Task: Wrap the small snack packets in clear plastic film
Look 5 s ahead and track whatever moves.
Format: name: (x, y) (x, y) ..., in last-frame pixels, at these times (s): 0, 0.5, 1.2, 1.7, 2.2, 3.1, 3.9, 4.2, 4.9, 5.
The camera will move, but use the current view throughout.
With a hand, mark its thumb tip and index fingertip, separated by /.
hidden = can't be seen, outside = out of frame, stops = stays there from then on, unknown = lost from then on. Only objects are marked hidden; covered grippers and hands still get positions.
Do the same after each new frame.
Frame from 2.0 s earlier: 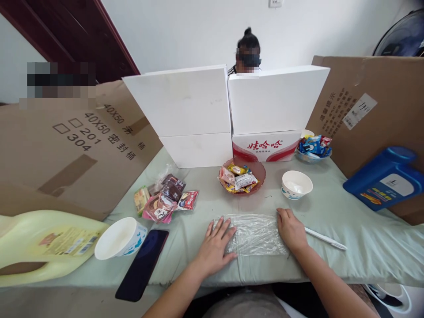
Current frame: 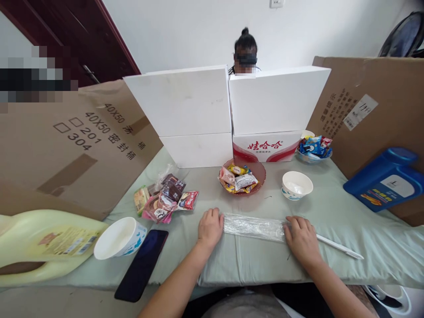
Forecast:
clear plastic film: (254, 228) (252, 226) (269, 247) (262, 232) (256, 226) (261, 229) (260, 231) (258, 229) (258, 227) (253, 225)
left hand: (220, 215)/(220, 214) (242, 240)/(240, 216) (264, 291)/(274, 277) (262, 283)/(269, 248) (262, 279)/(265, 245) (256, 231)/(261, 226) (254, 237)/(262, 219) (251, 231)/(259, 216) (252, 230)/(255, 218) (245, 227)/(251, 216)
right hand: (286, 225)/(286, 220) (262, 249)/(265, 222) (298, 274)/(291, 277) (262, 218)/(260, 212) (258, 213)/(257, 214) (259, 275)/(255, 245) (266, 233)/(261, 234) (263, 220)/(261, 222) (267, 227)/(260, 221) (260, 234)/(252, 226)

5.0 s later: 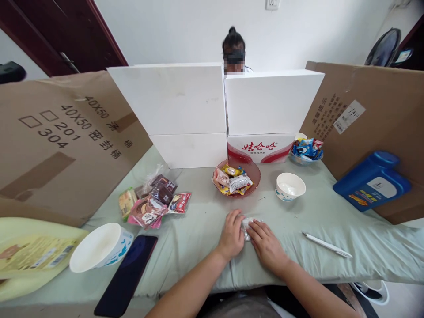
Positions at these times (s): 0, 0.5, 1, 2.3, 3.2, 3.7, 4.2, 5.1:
clear plastic film: (248, 228) (288, 182) hidden hidden hidden hidden hidden hidden
clear plastic film: (179, 203) (179, 203) (179, 203) (244, 241) (243, 238) (261, 235) stops
red and white snack packet: (179, 203) (179, 203) (179, 203) (245, 242) (242, 236) (256, 234) stops
left hand: (240, 229)/(246, 219) (238, 225)/(243, 222) (240, 228)/(244, 222) (238, 227)/(242, 225) (239, 245)/(244, 217) (218, 222)/(220, 218) (233, 236)/(238, 235) (239, 228)/(241, 225)
right hand: (255, 237)/(247, 229) (288, 189)/(284, 186) (276, 192)/(279, 191) (260, 244)/(251, 237) (253, 246)/(246, 237) (302, 246)/(297, 240) (270, 242)/(264, 238) (274, 270)/(272, 271)

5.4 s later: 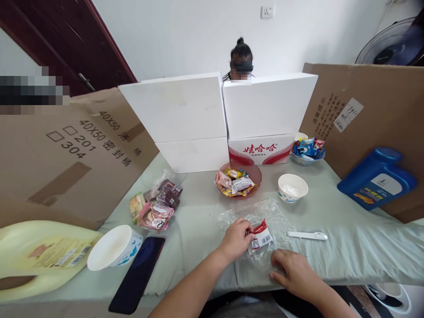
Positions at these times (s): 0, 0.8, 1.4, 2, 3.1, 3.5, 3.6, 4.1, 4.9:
clear plastic film: (258, 235) (255, 241) (250, 243) (237, 241) (235, 241) (245, 241) (244, 240) (238, 232) (238, 228)
red and white snack packet: (260, 236) (251, 168) stops
left hand: (253, 234)/(253, 233) (248, 304)/(250, 271) (222, 243)/(220, 238) (205, 232)/(204, 224) (212, 255)/(212, 235) (202, 261)/(211, 262) (203, 255)/(209, 257) (204, 229)/(206, 223) (231, 250)/(225, 227)
right hand: (275, 274)/(275, 269) (281, 285)/(274, 267) (286, 254)/(283, 254) (268, 233)/(268, 222) (258, 253)/(254, 230) (285, 264)/(279, 258) (285, 259)/(280, 257) (269, 222)/(269, 223) (249, 235)/(251, 213)

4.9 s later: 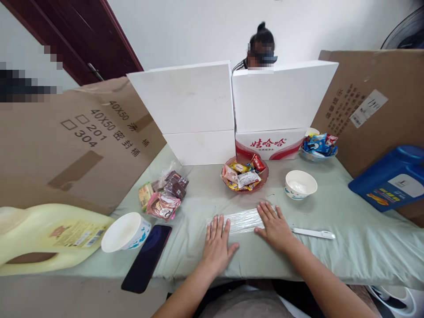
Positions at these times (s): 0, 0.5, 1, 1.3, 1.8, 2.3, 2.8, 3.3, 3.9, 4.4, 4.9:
clear plastic film: (242, 222) (259, 246) (258, 242) (255, 237) (252, 236) (255, 233) (259, 248) (252, 239) (250, 235) (258, 233) (256, 234)
left hand: (235, 241)/(229, 220) (248, 245)/(250, 232) (256, 259)/(266, 251) (246, 248)/(245, 224) (248, 237)/(252, 235) (245, 231)/(249, 228) (250, 237)/(255, 228) (249, 240)/(257, 230) (243, 237)/(250, 231) (252, 240)/(252, 240) (238, 238)/(243, 236)
right hand: (254, 228)/(256, 208) (285, 276)/(276, 260) (279, 260)/(270, 265) (252, 220)/(246, 219) (248, 218)/(243, 211) (261, 221)/(258, 211) (268, 276)/(258, 266) (259, 239)/(252, 238) (255, 227)/(250, 224) (270, 217)/(267, 214) (264, 237)/(259, 239)

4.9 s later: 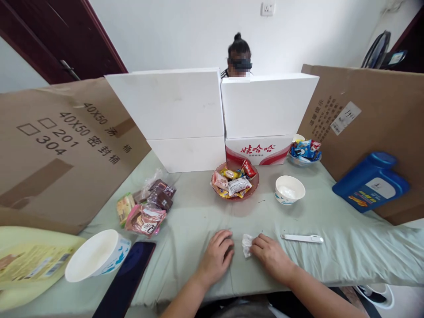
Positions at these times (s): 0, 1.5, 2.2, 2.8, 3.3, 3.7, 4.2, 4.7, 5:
clear plastic film: (148, 220) (155, 218) (241, 248) (238, 250) (233, 250) (250, 253) (246, 259) (252, 269) (248, 259)
reddish-brown snack packet: (148, 220) (155, 218) (241, 248) (238, 250) (235, 250) (247, 252) (246, 254) (250, 239) (241, 225)
white pen-shaped cutter: (303, 238) hidden (285, 240) (294, 238) (310, 251) stops
left hand: (230, 251)/(235, 248) (156, 221)/(148, 204) (241, 273)/(244, 264) (238, 254)/(234, 235) (222, 247)/(221, 252) (213, 259)/(214, 262) (217, 269)/(222, 266) (249, 263)/(258, 252) (236, 231)/(244, 223)

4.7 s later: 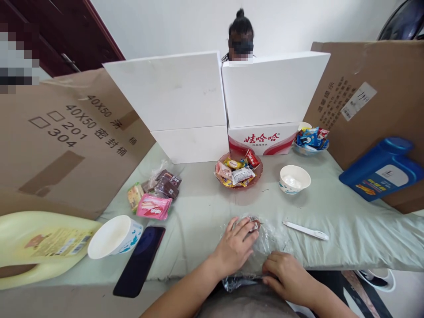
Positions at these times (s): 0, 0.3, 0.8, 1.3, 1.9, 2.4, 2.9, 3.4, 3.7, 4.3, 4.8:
clear plastic film: (255, 252) (252, 243) (246, 239) (249, 244) (249, 241) (251, 237) (251, 223) stops
reddish-brown snack packet: (253, 225) (244, 212) (238, 170) (242, 162) stops
left hand: (252, 247)/(261, 237) (239, 218)/(247, 210) (239, 177)/(239, 168) (233, 226)/(233, 212) (234, 232)/(229, 208) (216, 276)/(228, 276) (215, 218)/(215, 214) (219, 212)/(218, 206) (244, 223)/(246, 211) (254, 236)/(256, 215) (224, 225)/(223, 211)
right hand: (265, 275)/(266, 276) (273, 237)/(267, 229) (273, 237)/(267, 229) (270, 248)/(264, 243) (257, 220)/(266, 200) (295, 276)/(283, 259) (286, 224)/(284, 217) (284, 218)/(286, 206) (282, 219)/(282, 208) (254, 233)/(254, 210) (285, 243)/(285, 220)

